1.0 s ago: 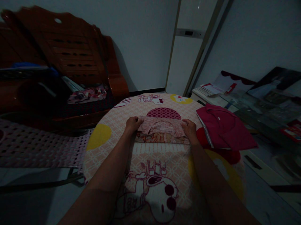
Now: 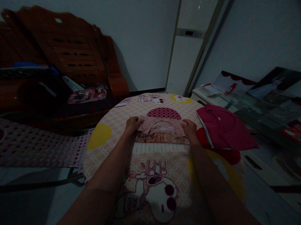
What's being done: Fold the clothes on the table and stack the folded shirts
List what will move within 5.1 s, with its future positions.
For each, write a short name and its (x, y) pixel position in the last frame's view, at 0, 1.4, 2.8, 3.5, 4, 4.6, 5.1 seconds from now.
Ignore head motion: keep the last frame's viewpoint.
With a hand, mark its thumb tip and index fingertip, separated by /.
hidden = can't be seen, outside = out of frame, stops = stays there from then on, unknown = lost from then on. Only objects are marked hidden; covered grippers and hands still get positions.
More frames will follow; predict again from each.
light pink patterned shirt: (162, 130) (162, 130) (162, 130) (162, 129) (202, 119) (225, 124) (225, 123)
left hand: (142, 120)/(141, 122) (142, 120)/(140, 124) (142, 120)/(140, 124) (141, 121)/(139, 123) (180, 91)/(179, 92) (203, 125)/(205, 127) (214, 123)/(211, 128)
right hand: (182, 124)/(181, 121) (183, 124)/(182, 121) (184, 123)/(184, 122) (184, 123)/(185, 122) (231, 123)/(234, 119) (243, 132)/(243, 130) (227, 129)/(224, 128)

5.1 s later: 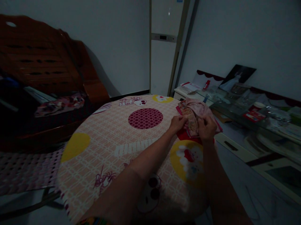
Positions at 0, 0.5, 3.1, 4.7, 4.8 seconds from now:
light pink patterned shirt: (197, 115) (162, 116) hidden hidden hidden
magenta shirt: (192, 133) (197, 119) (93, 133) (86, 140) (86, 140)
green plaid shirt: hidden hidden (196, 119) (138, 118) (117, 121)
left hand: (188, 116)/(187, 121) (147, 93)/(149, 92) (116, 122)/(114, 117) (95, 99)/(97, 97) (60, 96)/(60, 90)
right hand: (198, 119)/(197, 119) (196, 123)/(197, 121) (165, 122)/(164, 119) (190, 119)/(191, 114) (198, 119)/(201, 117)

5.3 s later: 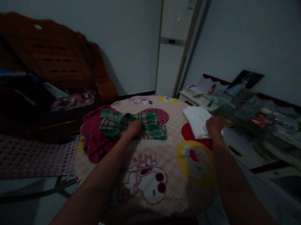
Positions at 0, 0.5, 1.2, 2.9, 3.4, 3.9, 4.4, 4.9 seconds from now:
green plaid shirt: (132, 124) (121, 116) (132, 110) stops
white printed shirt: (201, 121) (202, 121) (168, 128) (169, 130) (158, 129) (119, 120) (117, 119) (117, 118)
left hand: (140, 127)/(141, 126) (115, 109)/(111, 101) (154, 125)/(153, 121) unknown
right hand: (210, 120)/(209, 121) (210, 122)/(209, 122) (160, 137)/(158, 137) (148, 138)/(148, 139) (179, 127)/(176, 126) (183, 126)/(181, 124) (187, 126)/(184, 125) (208, 128)/(208, 127)

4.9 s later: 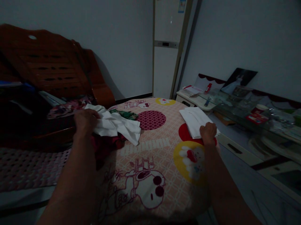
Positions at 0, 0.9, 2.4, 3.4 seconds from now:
white printed shirt: (113, 123) (107, 125) (78, 133) hidden
white shirt: (198, 121) (197, 122) (117, 125) (108, 118)
left hand: (96, 120)/(100, 119) (122, 130)/(124, 128) (107, 104)/(103, 102) (88, 108)/(86, 104)
right hand: (205, 127)/(205, 126) (207, 128)/(206, 127) (179, 125)/(179, 126) (201, 126)/(203, 125)

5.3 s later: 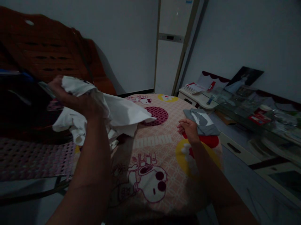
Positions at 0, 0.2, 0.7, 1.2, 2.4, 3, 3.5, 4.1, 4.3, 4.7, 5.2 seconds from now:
white shirt: (113, 109) (110, 114) (102, 114) (95, 114) stops
gray shirt with white sleeves: (202, 122) (202, 122) (202, 122) (201, 121) (165, 131) (163, 122) (165, 112) (163, 115) (163, 115) (164, 115) (161, 118)
left hand: (70, 89)/(68, 79) (99, 99)/(78, 84) (112, 113)/(108, 107) (111, 114)/(105, 107) (153, 123)/(153, 116) (147, 112)/(145, 113) (135, 94)/(138, 94) (153, 123)/(149, 122) (150, 122)/(147, 122) (149, 121)/(147, 124) (131, 109)/(132, 110)
right hand: (180, 123)/(180, 122) (176, 126)/(175, 125) (182, 126)/(181, 126) (203, 128)/(201, 127) (173, 142)/(168, 142) (186, 121)/(185, 119) (193, 103)/(189, 101) (178, 123)/(180, 130) (174, 124)/(180, 133) (175, 130)/(174, 130) (188, 122)/(187, 122)

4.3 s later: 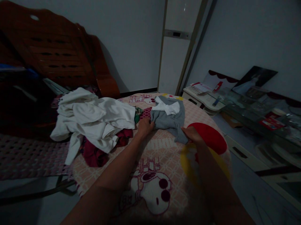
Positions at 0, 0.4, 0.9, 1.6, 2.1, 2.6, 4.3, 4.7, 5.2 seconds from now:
gray shirt with white sleeves: (169, 117) (169, 117) (166, 121) (165, 128) (167, 130) (165, 141) (168, 138) stops
left hand: (154, 123)/(151, 124) (153, 123)/(151, 125) (134, 110)/(135, 111) (141, 130)/(135, 130) (147, 137)/(148, 127) (138, 130)/(137, 130) (134, 113)/(134, 112) (137, 124)/(135, 120) (132, 123)/(129, 117)
right hand: (179, 127)/(185, 136) (179, 133)/(178, 133) (195, 126)/(194, 125) (191, 138)/(190, 140) (196, 133)/(195, 133) (192, 139)/(194, 142) (205, 125)/(203, 126) (200, 133)/(200, 130) (203, 140)/(203, 136)

